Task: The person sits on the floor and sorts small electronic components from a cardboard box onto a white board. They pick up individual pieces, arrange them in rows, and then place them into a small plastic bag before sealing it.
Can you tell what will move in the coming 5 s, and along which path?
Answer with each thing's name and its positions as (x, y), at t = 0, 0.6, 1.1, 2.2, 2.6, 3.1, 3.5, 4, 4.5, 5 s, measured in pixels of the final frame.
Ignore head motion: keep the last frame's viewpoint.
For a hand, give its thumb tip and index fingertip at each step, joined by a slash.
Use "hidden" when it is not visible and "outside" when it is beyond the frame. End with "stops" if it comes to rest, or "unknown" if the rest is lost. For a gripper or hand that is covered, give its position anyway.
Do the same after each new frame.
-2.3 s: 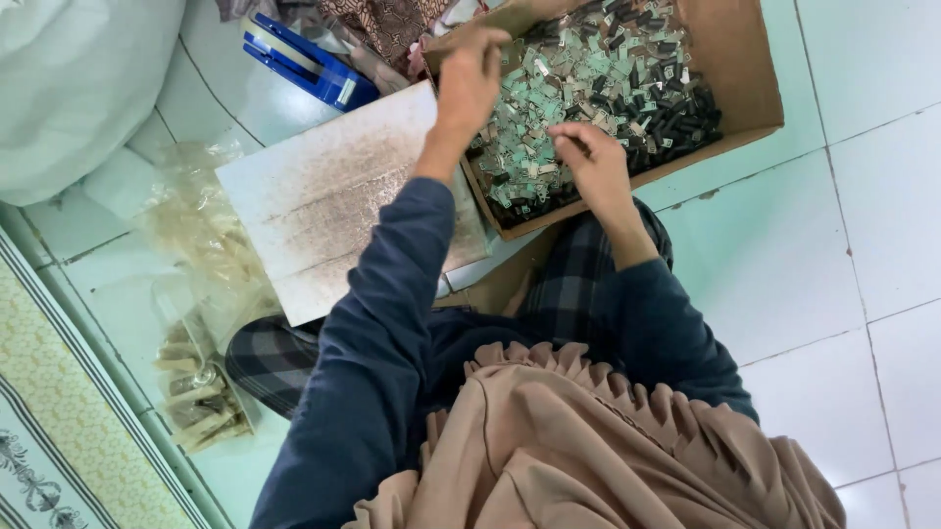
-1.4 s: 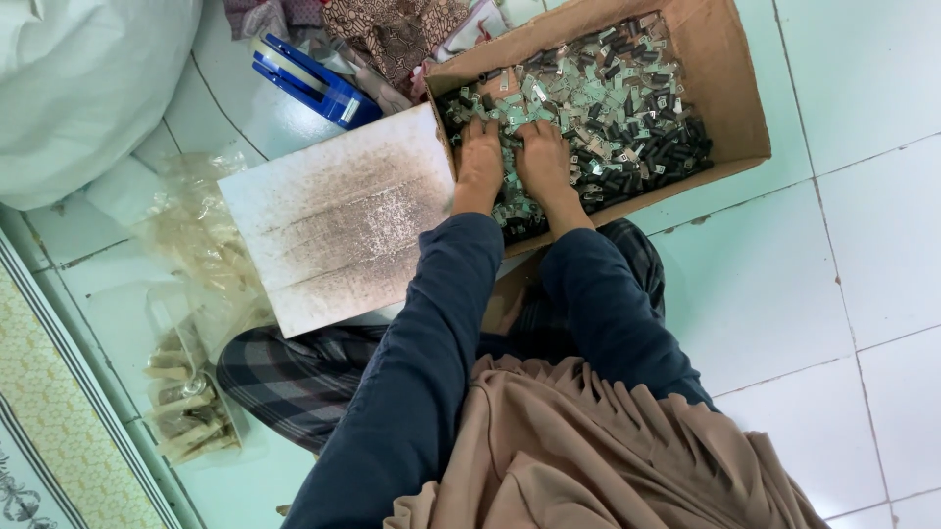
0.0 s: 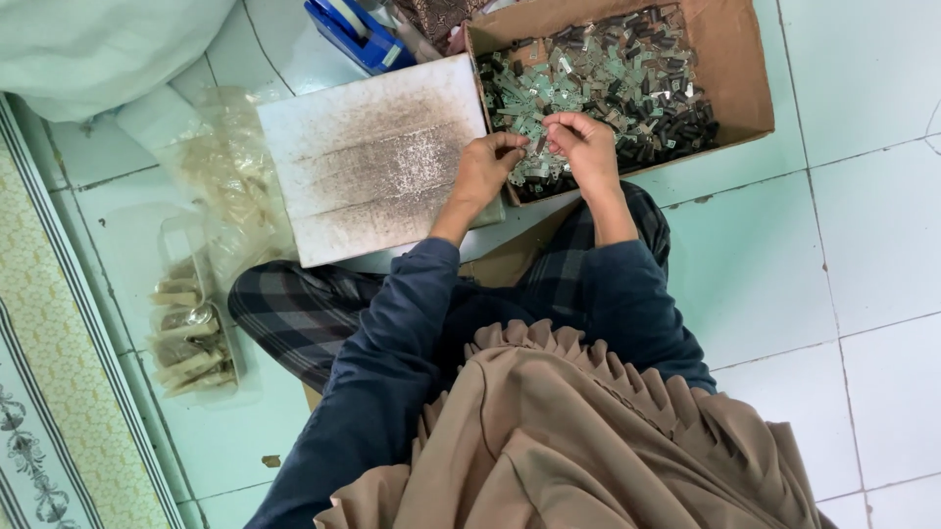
small silver metal blade: (535, 141) (513, 148) (519, 153) (536, 161) (531, 156) (535, 158) (531, 161) (530, 162) (534, 163) (536, 167)
left hand: (522, 149)/(526, 137) (509, 149)/(516, 141) (513, 147)/(519, 143) (533, 158)/(539, 159) (525, 152)/(527, 150) (528, 155)/(531, 151) (528, 156)/(534, 149) (535, 157)/(539, 148) (524, 147)/(534, 129) (536, 150)/(530, 123)
right hand: (552, 127)/(545, 122) (528, 146)/(529, 116) (536, 157)/(539, 111) (555, 145)/(570, 104) (539, 150)/(539, 143) (544, 148)/(547, 155) (536, 167)/(536, 168) (538, 165)/(539, 164) (545, 177)/(546, 176) (552, 188)/(556, 171)

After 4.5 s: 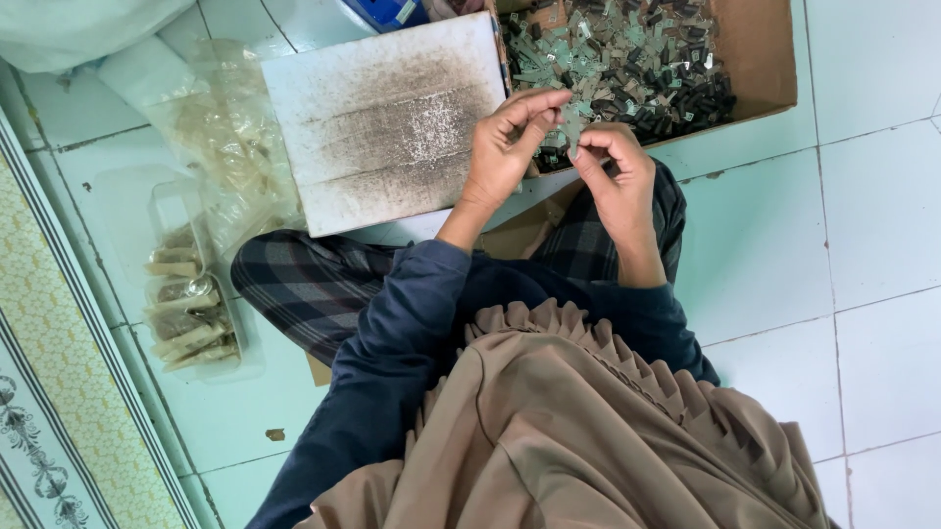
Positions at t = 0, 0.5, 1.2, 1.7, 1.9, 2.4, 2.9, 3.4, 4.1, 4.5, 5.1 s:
small silver metal blade: (570, 129) (572, 134) (576, 118) (540, 116) (502, 123) (375, 117) (357, 122) stops
left hand: (552, 114)/(565, 95) (563, 118)/(557, 89) (565, 103)/(560, 78) (526, 105)/(518, 85) (494, 108)/(487, 89) (364, 103)/(362, 81) (476, 94)/(486, 74) (536, 109)/(535, 103) (530, 109)/(533, 104) (535, 89)/(534, 66) (519, 101)/(545, 44)
right hand: (574, 147)/(575, 145) (585, 157)/(588, 139) (579, 145)/(582, 130) (587, 135)/(575, 127) (510, 133)/(515, 132) (378, 117)/(389, 126) (532, 88)/(525, 80) (563, 99)/(556, 80) (540, 77)/(547, 67) (544, 85)/(544, 73) (563, 96)/(561, 93)

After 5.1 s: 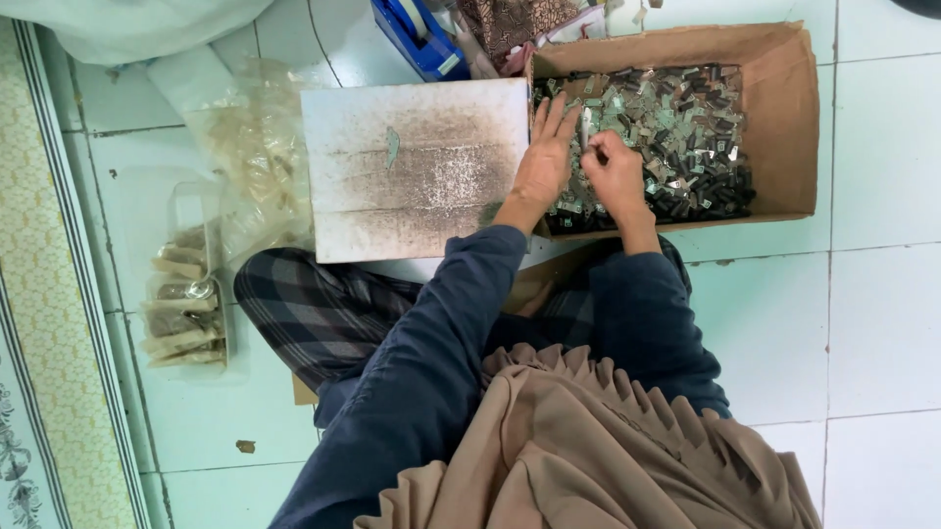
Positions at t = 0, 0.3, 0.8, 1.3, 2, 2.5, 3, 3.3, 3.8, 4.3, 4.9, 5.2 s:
small silver metal blade: (587, 128) (569, 153) (451, 147) (419, 142) (405, 149) stops
small silver metal blade: hidden hidden hidden hidden hidden (578, 172) (485, 162) (421, 143) stops
left hand: (549, 153)/(581, 106) (559, 158)/(558, 127) (437, 175)/(434, 165) (424, 173)/(431, 161) (558, 176)/(556, 177) (563, 173)/(580, 172) (472, 178)/(474, 160) (408, 183)/(414, 167) (470, 169)/(483, 153) (551, 198)/(555, 176) (543, 195)/(557, 170) (555, 185)/(559, 177)
right hand: (591, 156)/(590, 153) (585, 166)/(580, 164) (440, 125)/(445, 128) (427, 125)/(423, 115) (581, 159)/(578, 143) (583, 165)/(582, 170) (489, 163)/(489, 144) (426, 144)/(428, 127) (489, 155)/(489, 137) (575, 192)/(579, 163) (577, 192)/(578, 186) (589, 180)/(591, 172)

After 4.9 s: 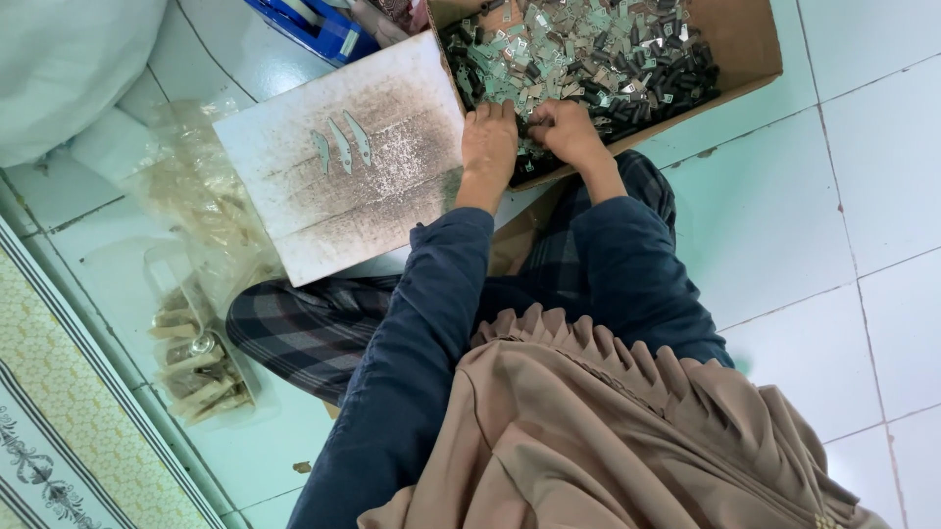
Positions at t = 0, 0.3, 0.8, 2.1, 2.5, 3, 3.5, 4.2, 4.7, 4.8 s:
small silver metal blade: hidden (533, 118) (405, 126) (369, 138) stops
small silver metal blade: hidden hidden hidden hidden hidden (528, 126) (412, 136) (377, 134) stops
left hand: (500, 147)/(506, 116) (507, 134)/(509, 123) (400, 157)/(392, 142) (496, 160)/(506, 143) (497, 170)/(498, 149) (522, 139)/(519, 137) (397, 131)/(395, 124) (381, 157)/(379, 141) (511, 151)/(527, 130) (515, 164)/(527, 150)
right hand: (532, 134)/(530, 127) (538, 117)/(537, 108) (410, 117)/(402, 108) (547, 125)/(547, 110) (542, 140)/(539, 136) (535, 124)/(531, 122) (413, 143)/(409, 117) (392, 128)/(386, 98) (575, 120)/(575, 113) (566, 132)/(570, 118)

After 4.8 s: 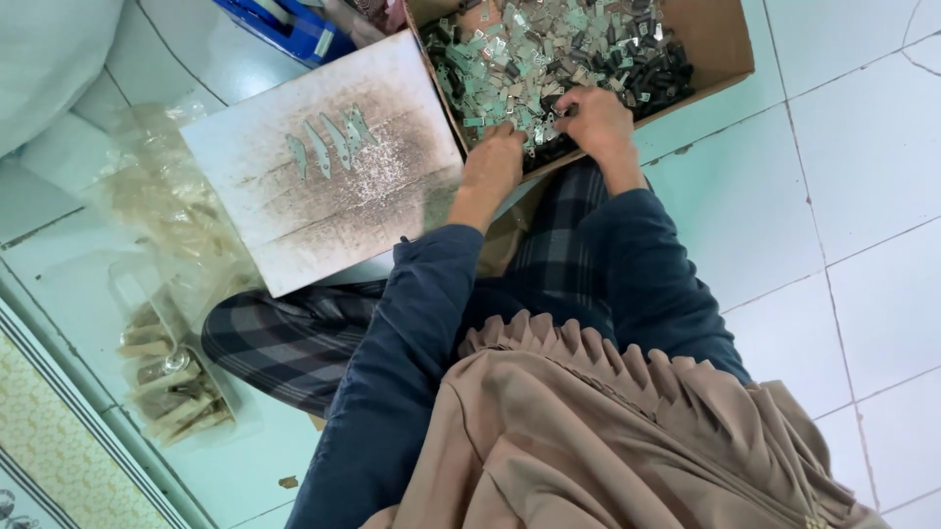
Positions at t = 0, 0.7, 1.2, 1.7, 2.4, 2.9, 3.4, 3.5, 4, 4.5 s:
small silver metal blade: hidden (515, 131) (343, 185) (321, 186) (317, 197) stops
small silver metal blade: hidden hidden hidden hidden hidden hidden hidden hidden (513, 116) (306, 217)
left hand: (504, 157)/(516, 143) (508, 135)/(509, 129) (341, 197)/(342, 190) (325, 197)/(319, 190) (498, 158)/(498, 137) (482, 174)/(486, 150) (484, 169)/(486, 146) (486, 165)/(487, 143) (495, 150)/(507, 118) (346, 230)/(338, 207)
right hand: (555, 124)/(558, 110) (517, 119)/(517, 120) (338, 179)/(335, 179) (325, 179)/(321, 170) (538, 144)/(519, 125) (542, 124)/(533, 117) (510, 132)/(523, 103) (507, 131)/(522, 102) (512, 105)/(520, 104) (340, 180)/(339, 173)

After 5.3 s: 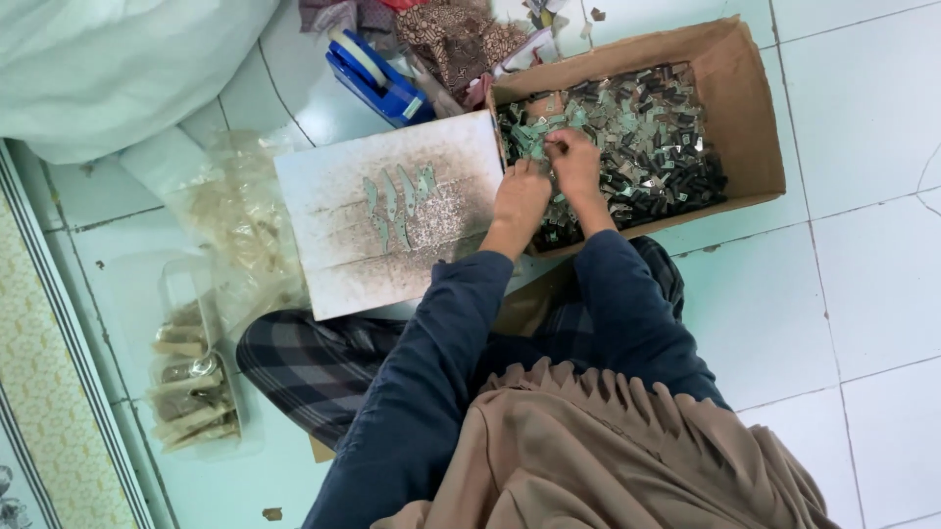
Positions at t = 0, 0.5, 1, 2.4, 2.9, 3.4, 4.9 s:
small silver metal blade: hidden hidden hidden hidden hidden (523, 123) (414, 212)
left hand: (538, 182)/(541, 181) (521, 186)/(521, 184) (522, 179)/(521, 177) (530, 197)/(531, 189) (533, 206)/(529, 195) (532, 201)/(534, 191) (513, 218)/(526, 201)
right hand: (546, 139)/(546, 134) (523, 141)/(526, 139) (517, 137)/(525, 139) (521, 125)/(526, 122) (498, 120)/(508, 114) (522, 129)/(526, 122) (537, 181)/(533, 170)

